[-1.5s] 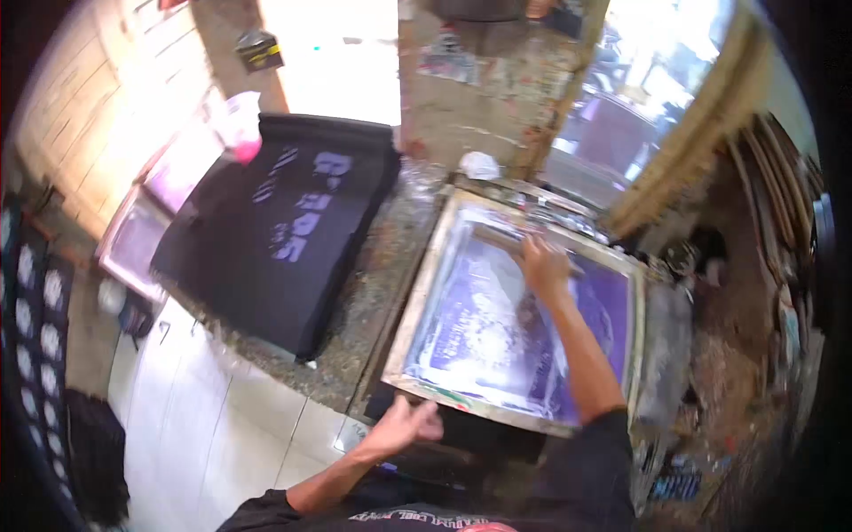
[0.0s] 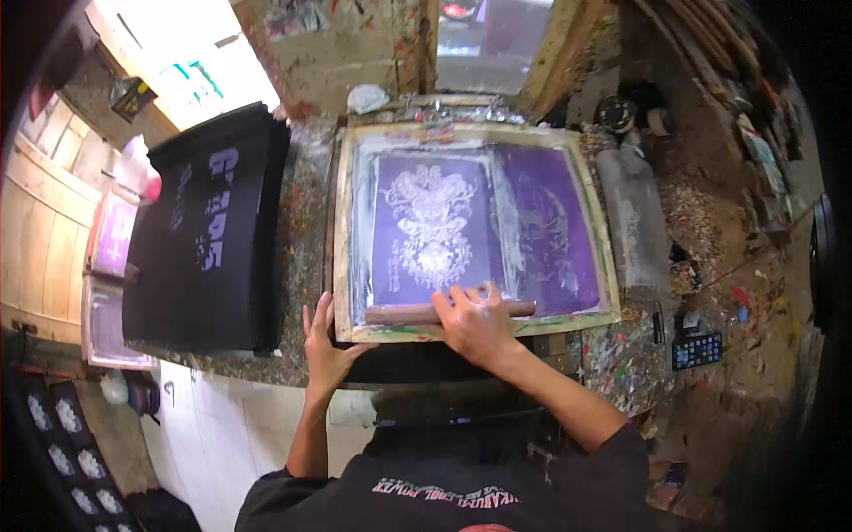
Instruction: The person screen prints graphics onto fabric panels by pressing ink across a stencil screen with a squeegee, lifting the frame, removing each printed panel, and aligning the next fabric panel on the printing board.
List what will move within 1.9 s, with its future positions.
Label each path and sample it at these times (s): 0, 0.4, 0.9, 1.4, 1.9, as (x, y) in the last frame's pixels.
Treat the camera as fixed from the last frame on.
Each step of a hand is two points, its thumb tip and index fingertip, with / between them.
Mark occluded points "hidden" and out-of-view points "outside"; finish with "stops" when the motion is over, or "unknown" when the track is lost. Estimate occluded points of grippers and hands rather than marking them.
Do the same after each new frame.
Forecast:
wooden squeegee: (450, 313) (461, 54) outside outside outside
wooden screen frame with purple mesh: (473, 231) (485, 133) (494, 56) (505, 56) (490, 56)
black fabric panel with white crest print: hidden (429, 270) (431, 241) (138, 343) (151, 318)
left hand: (373, 342)/(321, 290) (279, 173)/(266, 164) (332, 133)/(323, 130) (258, 227)/(238, 198) (468, 300)/(452, 263)
right hand: (438, 313)/(449, 308) (410, 68)/(476, 42) outside outside outside

